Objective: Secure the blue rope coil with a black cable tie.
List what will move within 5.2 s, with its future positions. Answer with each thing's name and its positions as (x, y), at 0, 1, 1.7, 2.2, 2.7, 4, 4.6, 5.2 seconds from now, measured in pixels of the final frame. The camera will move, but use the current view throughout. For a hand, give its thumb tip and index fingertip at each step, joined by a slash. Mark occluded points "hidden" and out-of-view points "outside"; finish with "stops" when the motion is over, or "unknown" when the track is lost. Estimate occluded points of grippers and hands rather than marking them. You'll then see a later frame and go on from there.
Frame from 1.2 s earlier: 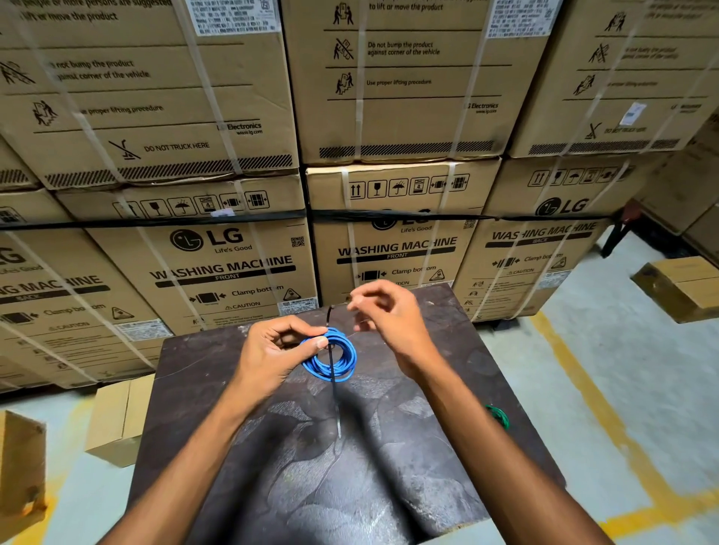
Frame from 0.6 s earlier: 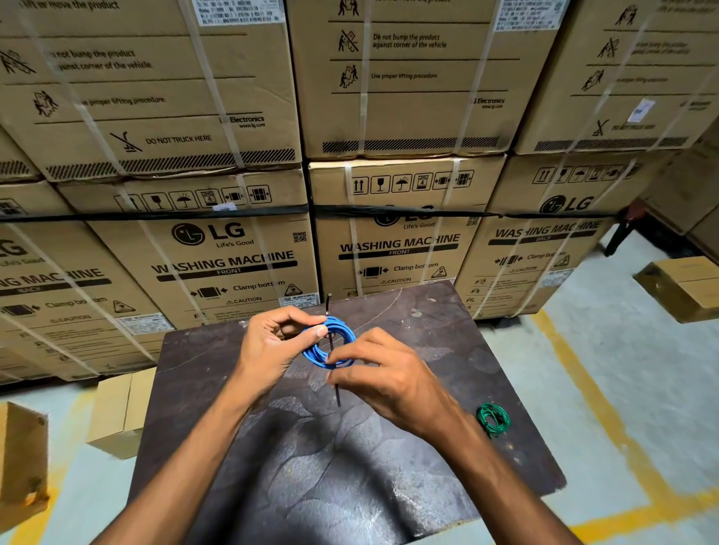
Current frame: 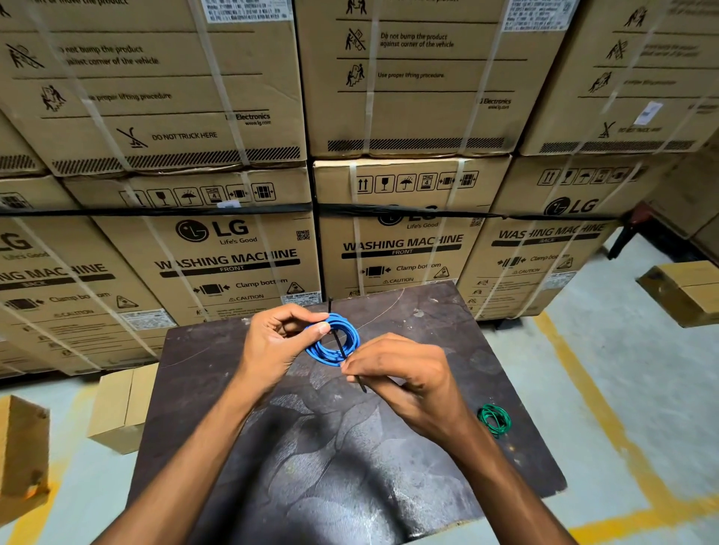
blue rope coil: (333, 339) (341, 354) (338, 356) (338, 358) (338, 358) (338, 364) stops
black cable tie: (343, 353) (373, 349) (371, 365) (375, 365) (378, 366) (380, 370) (380, 371) (378, 365)
left hand: (324, 331)/(323, 321) (338, 346)/(336, 334) (337, 348)/(336, 336) (336, 349)/(339, 338) (337, 348)/(340, 337) (340, 357)/(341, 346) stops
right hand: (357, 369)/(350, 366) (365, 325)/(364, 321) (362, 338)/(357, 336) (367, 340)/(360, 338) (370, 339)/(363, 338) (375, 339)/(367, 339) (373, 340)/(368, 341) (371, 328)/(366, 333)

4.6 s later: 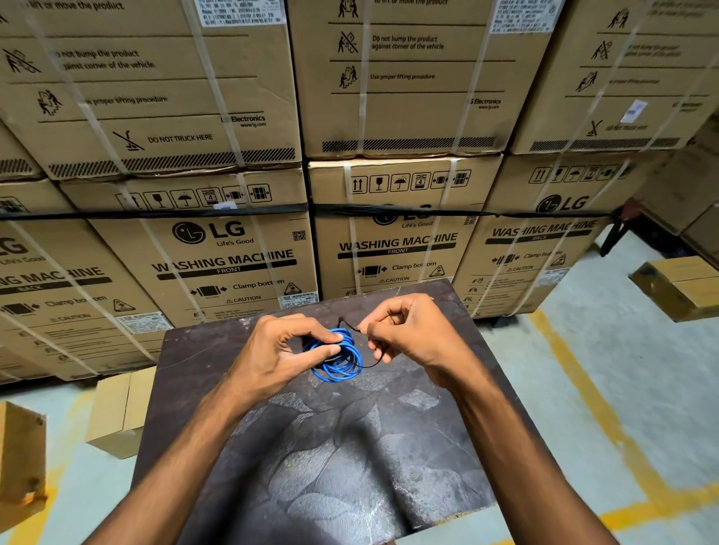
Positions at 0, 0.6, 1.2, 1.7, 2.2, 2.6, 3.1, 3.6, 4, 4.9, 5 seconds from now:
blue rope coil: (336, 355) (335, 355) (337, 360) (338, 364) (341, 369) (347, 369) (343, 363) (345, 370) (349, 357) (331, 322) (325, 309)
black cable tie: (376, 362) (374, 357) (378, 367) (379, 369) (377, 372) (378, 353) (358, 333) (362, 328) (369, 295) (327, 295) (319, 284)
left hand: (336, 348)/(338, 337) (336, 349)/(340, 337) (340, 352)/(342, 344) (341, 356)/(344, 346) (343, 361)/(345, 350) (346, 361)/(348, 350) (343, 355)/(344, 342) (345, 360)/(345, 349) (343, 349)/(342, 341) (320, 308)/(322, 296) (314, 298)/(316, 284)
right hand: (369, 332)/(364, 334) (367, 322)/(362, 326) (360, 335)/(350, 324) (360, 335)/(352, 325) (356, 339)/(350, 333) (355, 314)/(355, 316) (362, 303)/(360, 307) (372, 286)/(369, 291) (395, 247)/(393, 247) (352, 247)/(351, 248) (341, 270)/(343, 275)

